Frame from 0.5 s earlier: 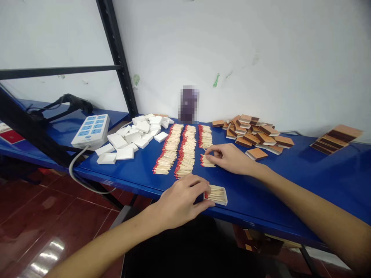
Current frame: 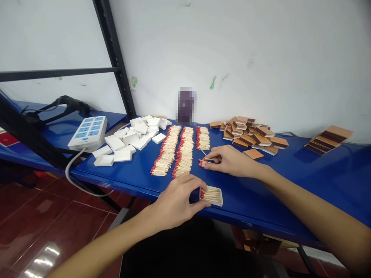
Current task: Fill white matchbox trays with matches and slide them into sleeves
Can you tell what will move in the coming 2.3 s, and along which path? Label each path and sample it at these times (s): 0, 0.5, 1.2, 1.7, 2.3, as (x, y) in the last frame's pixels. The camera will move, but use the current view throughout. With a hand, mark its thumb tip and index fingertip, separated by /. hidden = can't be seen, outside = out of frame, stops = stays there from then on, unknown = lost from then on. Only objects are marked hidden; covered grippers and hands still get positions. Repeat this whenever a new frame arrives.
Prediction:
left hand: (211, 205)/(206, 195) (209, 201)/(206, 190) (209, 202)/(205, 190) (209, 202)/(206, 189) (209, 201)/(205, 186)
right hand: (202, 166)/(205, 166) (206, 164)/(205, 165) (212, 164)/(215, 165) (212, 168)/(212, 164) (217, 164)/(215, 164)

